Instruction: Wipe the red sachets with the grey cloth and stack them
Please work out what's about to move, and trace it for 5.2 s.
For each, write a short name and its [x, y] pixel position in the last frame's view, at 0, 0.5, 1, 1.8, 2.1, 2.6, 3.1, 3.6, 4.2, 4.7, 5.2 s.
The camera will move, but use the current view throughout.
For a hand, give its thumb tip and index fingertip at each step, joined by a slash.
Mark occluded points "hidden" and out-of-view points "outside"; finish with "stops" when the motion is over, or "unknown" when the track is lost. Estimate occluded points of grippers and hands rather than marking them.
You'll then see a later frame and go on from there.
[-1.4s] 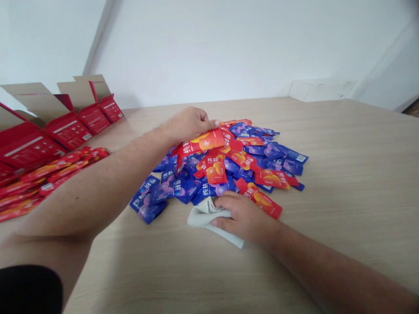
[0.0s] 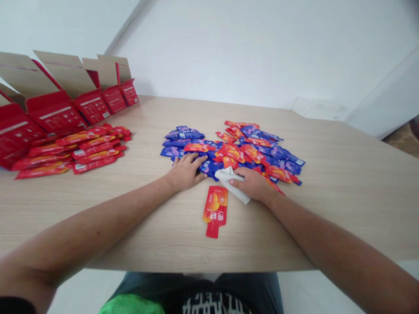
grey cloth: [230, 182] [239, 172] [229, 191] [221, 212] [220, 206] [227, 197] [232, 182] [217, 195] [225, 183] [213, 205] [222, 188]
red sachet: [215, 209] [219, 218] [205, 221] [200, 195] [205, 197] [214, 191] [217, 203] [215, 199] [216, 200] [217, 192] [214, 202]
left hand: [206, 175]/[206, 157] [214, 216]/[233, 214] [202, 237]/[209, 206] [203, 174]/[199, 178] [211, 177]/[206, 181] [215, 176]/[208, 183] [216, 187]/[211, 192] stops
right hand: [230, 182]/[230, 178] [235, 168]/[232, 167] [227, 192]/[229, 189] [222, 217]/[224, 212] [218, 209]/[225, 206] [226, 198]/[227, 196] [230, 186]/[233, 183] [227, 199]/[224, 194] [228, 194]/[227, 190] [225, 202]/[223, 197] [226, 197]/[226, 193]

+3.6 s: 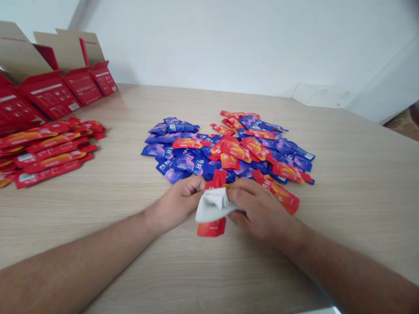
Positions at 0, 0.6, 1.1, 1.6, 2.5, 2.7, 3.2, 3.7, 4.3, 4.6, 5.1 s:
grey cloth: [215, 206] [224, 190] [211, 219] [220, 196] [219, 200] [212, 217] [220, 195] [213, 212] [220, 196] [221, 195] [219, 204]
red sachet: [213, 206] [215, 208] [215, 198] [212, 210] [213, 211] [213, 198] [212, 210] [211, 199] [212, 210] [212, 210] [210, 216]

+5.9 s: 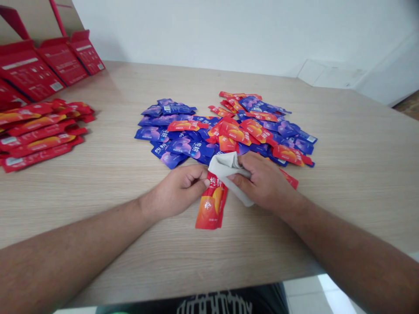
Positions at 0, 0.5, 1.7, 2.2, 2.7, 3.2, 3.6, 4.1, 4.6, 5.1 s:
grey cloth: [227, 171] [223, 177] [218, 178] [214, 189] [218, 181] [211, 199] [214, 186] [212, 193] [214, 185] [214, 187]
red sachet: [213, 200] [212, 201] [212, 190] [213, 176] [212, 186] [213, 174] stops
left hand: [212, 183]/[212, 190] [211, 183]/[210, 190] [211, 170]/[203, 178] stops
right hand: [228, 180]/[233, 177] [228, 181]/[233, 178] [227, 187]/[229, 183] [225, 191]/[227, 186] [226, 190]/[225, 185] [225, 195]/[223, 191] [226, 192]/[224, 186] [224, 196]/[223, 191] [226, 191]/[225, 186] [225, 192]/[225, 187]

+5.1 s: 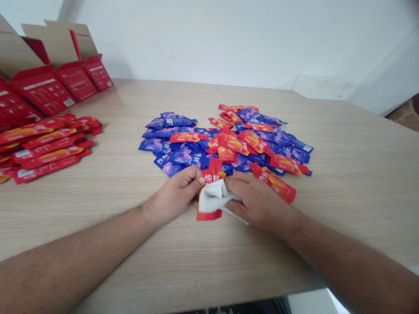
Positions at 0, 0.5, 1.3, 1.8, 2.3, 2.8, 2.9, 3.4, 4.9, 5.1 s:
grey cloth: [214, 196] [219, 190] [218, 192] [226, 182] [225, 187] [230, 179] [226, 184] [230, 180] [213, 217] [218, 197]
red sachet: [211, 183] [211, 196] [211, 198] [212, 197] [215, 202] [215, 199] [214, 204] [215, 201] [213, 186] [211, 186]
left hand: [209, 179]/[200, 187] [210, 179]/[201, 187] [210, 180]/[201, 188] [211, 181]/[202, 189] [213, 185]/[205, 193] [213, 185]/[206, 194] [213, 187]/[206, 195] [212, 185]/[206, 194] [211, 179]/[202, 185] [210, 178]/[200, 183]
right hand: [225, 201]/[225, 197] [227, 196]/[227, 191] [226, 197]/[228, 194] [230, 187]/[234, 184] [233, 187]/[223, 173] [234, 184]/[227, 172] [233, 186]/[225, 174] [233, 184]/[229, 175] [228, 206]/[212, 198] [229, 204]/[215, 193]

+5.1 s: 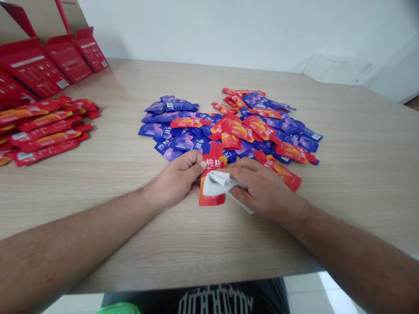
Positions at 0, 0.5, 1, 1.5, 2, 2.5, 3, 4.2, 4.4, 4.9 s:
grey cloth: [220, 184] [214, 205] [223, 179] [215, 202] [224, 177] [224, 176] [228, 171] [222, 182] [226, 176] [229, 174]
red sachet: [213, 173] [213, 174] [212, 172] [212, 173] [213, 187] [214, 190] [214, 188] [212, 193] [213, 190] [215, 188]
left hand: [212, 164]/[202, 170] [213, 164]/[201, 170] [211, 163]/[199, 168] [211, 164]/[201, 170] [213, 167]/[204, 175] [215, 171]/[207, 180] stops
right hand: [230, 190]/[216, 179] [229, 194]/[215, 188] [230, 187]/[222, 180] [228, 194]/[217, 189] [232, 180]/[230, 177] [233, 177]/[231, 171] [233, 176]/[233, 172] [231, 180]/[231, 178] [231, 179]/[232, 177] [233, 177]/[233, 174]

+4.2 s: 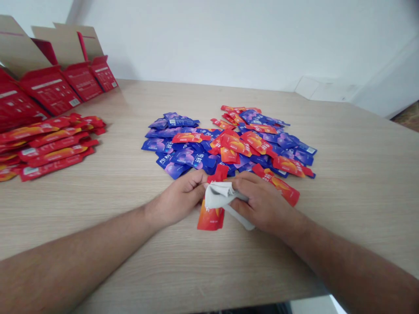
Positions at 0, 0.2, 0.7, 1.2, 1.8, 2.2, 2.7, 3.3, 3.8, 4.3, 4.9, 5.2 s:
grey cloth: [222, 196] [225, 191] [228, 188] [221, 198] [223, 195] [221, 198] [226, 191] [232, 184] [224, 191] [244, 194] [242, 193] [238, 196]
red sachet: [212, 208] [213, 205] [214, 203] [212, 209] [213, 208] [212, 211] [213, 206] [215, 209] [212, 208] [206, 201] [223, 202] [220, 207]
left hand: [215, 185]/[207, 194] [215, 185]/[207, 194] [215, 185]/[207, 195] [214, 186]/[207, 195] [215, 187]/[207, 196] [214, 187]/[207, 197] [214, 186]/[207, 196] [216, 190]/[208, 199] [217, 187]/[207, 195] [213, 185]/[209, 188] [215, 182]/[215, 189] [218, 192]/[212, 196]
right hand: [231, 194]/[230, 193] [231, 193]/[231, 192] [232, 191]/[232, 189] [230, 195]/[230, 193] [230, 196]/[231, 193] [230, 197]/[230, 194] [231, 195]/[232, 191] [234, 189]/[236, 186] [232, 193]/[230, 189] [241, 184]/[231, 178] [235, 191]/[228, 180] [231, 192]/[225, 182]

